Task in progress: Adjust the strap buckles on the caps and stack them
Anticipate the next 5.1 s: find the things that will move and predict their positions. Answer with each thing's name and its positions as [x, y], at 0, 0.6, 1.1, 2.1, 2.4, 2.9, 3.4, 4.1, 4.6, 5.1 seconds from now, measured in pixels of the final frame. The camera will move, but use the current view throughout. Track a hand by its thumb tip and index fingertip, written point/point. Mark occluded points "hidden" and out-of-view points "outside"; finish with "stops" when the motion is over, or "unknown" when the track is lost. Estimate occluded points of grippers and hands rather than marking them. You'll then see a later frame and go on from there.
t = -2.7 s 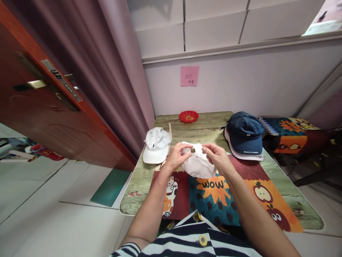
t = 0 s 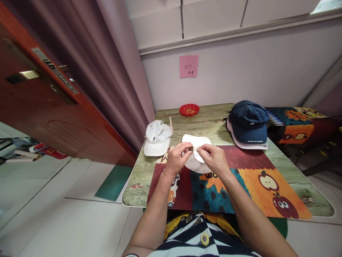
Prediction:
white cap with CK logo: [197, 153] [195, 154] [195, 154] [194, 155] [195, 155] [195, 156] [196, 155] [198, 154] [202, 149] [194, 159]
left hand: [191, 151]/[193, 146] [190, 153]/[187, 145] [187, 151]/[185, 147] [189, 149]/[187, 148] [188, 149]/[186, 149] [193, 153]/[193, 146] [193, 154]/[191, 155] [175, 147]/[179, 141] [181, 144]/[184, 139] [171, 137]/[185, 134]
right hand: [198, 150]/[199, 155] [191, 150]/[191, 154] [198, 152]/[197, 155] [189, 154]/[190, 147] [190, 152]/[190, 149] [192, 155]/[191, 144] [206, 154]/[206, 158] [223, 153]/[215, 144] [213, 151]/[210, 146] [210, 149]/[204, 149]

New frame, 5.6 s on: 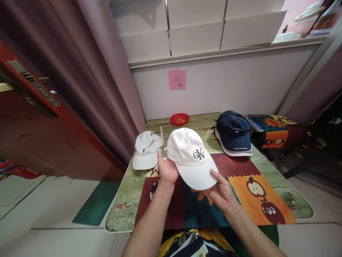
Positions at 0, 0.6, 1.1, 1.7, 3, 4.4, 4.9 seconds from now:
white cap with CK logo: [190, 156] [241, 94] [233, 125] [233, 126] [234, 127] [229, 123] [229, 123]
white cap with blue polo logo: [147, 149] [147, 149] [147, 149] [147, 149] [147, 149] [182, 151] [187, 146]
left hand: [159, 149]/[178, 145] [187, 172]/[189, 171] [187, 172]/[189, 171] [187, 172]/[188, 172] [169, 155]/[168, 151] [161, 142]/[165, 145] [173, 134]/[174, 134]
right hand: [208, 171]/[206, 162] [248, 115]/[249, 110] [245, 133]/[245, 131] [245, 139]/[247, 138] [227, 142]/[249, 132] [189, 131]/[185, 127] [198, 122]/[194, 124]

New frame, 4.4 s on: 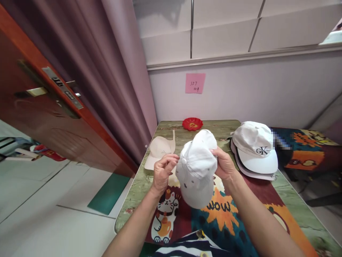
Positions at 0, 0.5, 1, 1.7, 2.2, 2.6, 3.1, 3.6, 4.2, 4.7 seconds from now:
white cap with blue polo logo: [197, 168] [203, 165] [197, 169] [193, 170] [194, 171] [194, 170] [196, 171] [196, 171] [197, 174] [196, 174]
left hand: [176, 158]/[179, 160] [190, 152]/[190, 149] [196, 161]/[192, 158] [197, 159]/[196, 155] [194, 161]/[201, 157] [191, 159]/[191, 155] [194, 163]/[191, 156] [196, 164]/[193, 157] [198, 167]/[196, 161] [199, 168]/[197, 163]
right hand: [208, 151]/[203, 143] [219, 142]/[214, 141] [211, 163]/[212, 165] [198, 159]/[199, 161] [196, 158]/[198, 161] [207, 153]/[203, 153] [203, 156]/[202, 157] [199, 159]/[201, 165] [199, 162]/[201, 166] [198, 163]/[200, 167]

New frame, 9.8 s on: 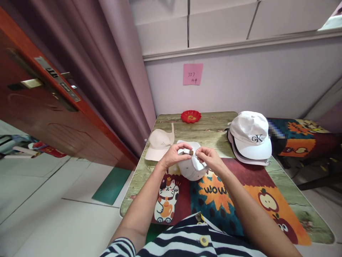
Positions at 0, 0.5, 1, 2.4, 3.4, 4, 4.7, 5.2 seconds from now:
white cap with blue polo logo: [192, 162] [192, 163] [190, 162] [197, 170] [252, 99] [252, 133] stops
left hand: [192, 157]/[191, 151] [193, 158]/[194, 153] [187, 154]/[187, 153] [171, 144]/[191, 142] [200, 167]/[198, 167] [199, 168]/[199, 169] [197, 168]/[197, 168] [167, 140]/[148, 133]
right hand: [195, 153]/[197, 156] [193, 153]/[195, 157] [202, 159]/[201, 164] [204, 147]/[201, 148] [270, 115]/[266, 111] [267, 150]/[272, 152] unknown

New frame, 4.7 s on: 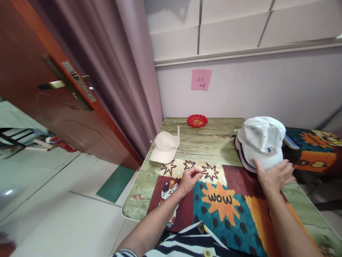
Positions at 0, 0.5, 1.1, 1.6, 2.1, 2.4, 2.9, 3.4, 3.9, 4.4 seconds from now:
beige cap: [165, 146] [167, 147] [176, 143] [200, 142] [207, 153] [210, 154] [204, 159] [202, 155] [205, 155] [205, 156]
left hand: [201, 174]/[201, 173] [172, 143]/[154, 135] [180, 147]/[168, 129] [197, 154]/[178, 132] [189, 151]/[193, 147] [202, 156]/[209, 152] [189, 155]/[193, 153] [197, 152]/[195, 153] [203, 155]/[199, 146] [200, 152]/[200, 148]

